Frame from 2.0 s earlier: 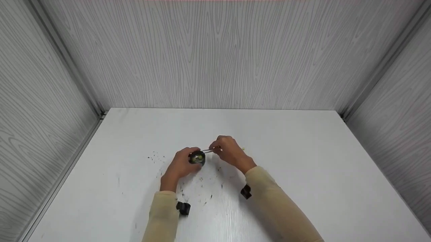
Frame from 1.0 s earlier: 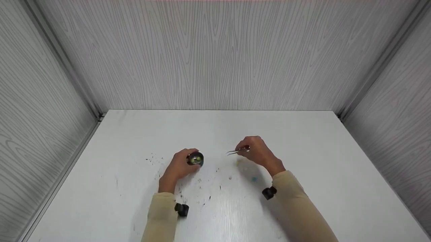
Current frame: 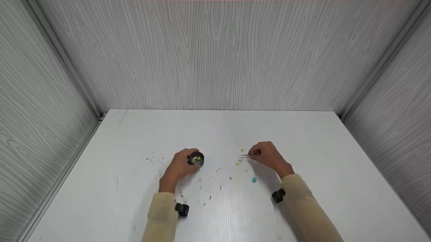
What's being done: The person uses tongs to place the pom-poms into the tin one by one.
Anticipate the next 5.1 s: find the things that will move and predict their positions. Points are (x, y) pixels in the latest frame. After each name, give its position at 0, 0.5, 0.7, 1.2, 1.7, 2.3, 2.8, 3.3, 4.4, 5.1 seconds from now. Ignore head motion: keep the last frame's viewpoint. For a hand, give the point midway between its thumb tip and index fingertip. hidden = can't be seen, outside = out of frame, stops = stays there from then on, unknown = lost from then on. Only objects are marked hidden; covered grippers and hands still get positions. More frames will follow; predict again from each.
metal tweezers: (251, 155) (252, 156) (254, 156) (256, 156) (256, 155) (253, 153) (247, 152) (239, 151) (228, 152) (220, 152)
white pom-pom: (240, 159) (242, 160) (244, 160) (245, 160) (244, 160) (242, 157) (237, 156) (228, 155) (217, 157) (209, 156)
right hand: (246, 153) (249, 153) (250, 153) (252, 153) (252, 152) (249, 151) (243, 150) (236, 149) (223, 150) (216, 149)

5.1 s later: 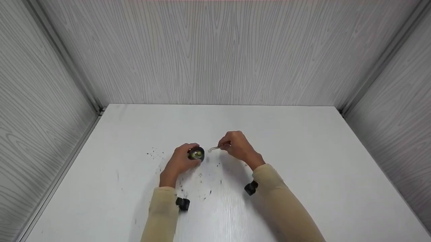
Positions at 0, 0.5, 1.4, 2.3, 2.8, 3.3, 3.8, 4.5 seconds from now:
metal tweezers: (220, 147) (213, 149) (211, 149) (229, 145) (242, 146) (253, 152) (260, 155) (266, 159)
right hand: (217, 144) (211, 145) (209, 146) (226, 143) (238, 144) (248, 150) (254, 153) (261, 158)

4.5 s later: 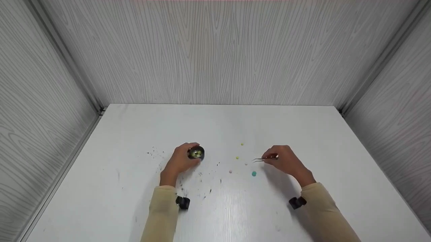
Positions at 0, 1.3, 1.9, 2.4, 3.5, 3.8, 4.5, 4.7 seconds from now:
metal tweezers: (266, 159) (269, 168) (268, 168) (268, 169) (261, 163) (256, 161) (244, 155) (241, 153)
teal pom-pom: (254, 173) (254, 173) (254, 173) (254, 174) (247, 167) (243, 165) (231, 159) (228, 158)
right hand: (260, 157) (264, 166) (264, 166) (263, 167) (256, 161) (252, 159) (240, 153) (238, 151)

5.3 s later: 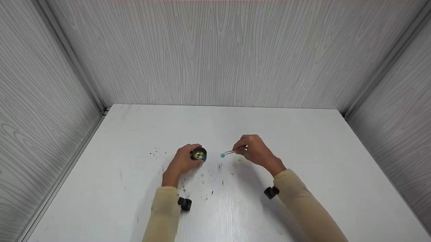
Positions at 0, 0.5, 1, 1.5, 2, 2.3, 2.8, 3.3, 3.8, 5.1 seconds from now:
metal tweezers: (235, 151) (227, 147) (221, 145) (215, 144) (210, 145) (207, 146) (207, 147) (208, 146) (210, 146) (234, 143)
teal pom-pom: (223, 155) (216, 152) (211, 152) (206, 150) (202, 150) stops
right hand: (232, 148) (225, 144) (218, 142) (213, 140) (208, 141) (206, 141) (205, 142) (205, 142) (208, 141) (232, 140)

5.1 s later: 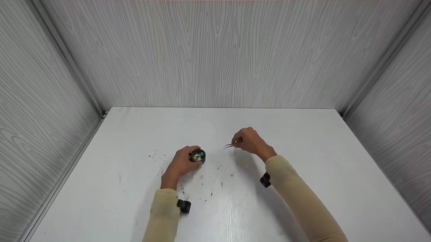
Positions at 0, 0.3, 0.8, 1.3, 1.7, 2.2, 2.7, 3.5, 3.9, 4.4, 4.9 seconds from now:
metal tweezers: (233, 144) (244, 143) (253, 142) (253, 144) (252, 143) (250, 143) (244, 142) (232, 144) (229, 144) (224, 146) (216, 149)
yellow pom-pom: (244, 147) (244, 147) (244, 147) (244, 146) (243, 147) (240, 146) (234, 146) (222, 147) (218, 148) (213, 150) (206, 153)
right hand: (230, 141) (241, 141) (250, 140) (251, 141) (250, 141) (247, 141) (241, 140) (229, 141) (226, 142) (220, 144) (214, 146)

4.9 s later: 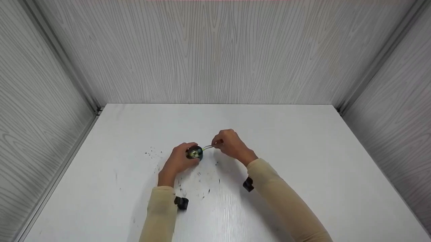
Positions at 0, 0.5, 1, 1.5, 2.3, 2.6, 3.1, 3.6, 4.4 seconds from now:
metal tweezers: (213, 145) (208, 146) (207, 147) (213, 144) (236, 146) (241, 149) (247, 151) stops
right hand: (211, 142) (206, 142) (207, 143) (210, 141) (232, 144) (236, 147) (243, 149) stops

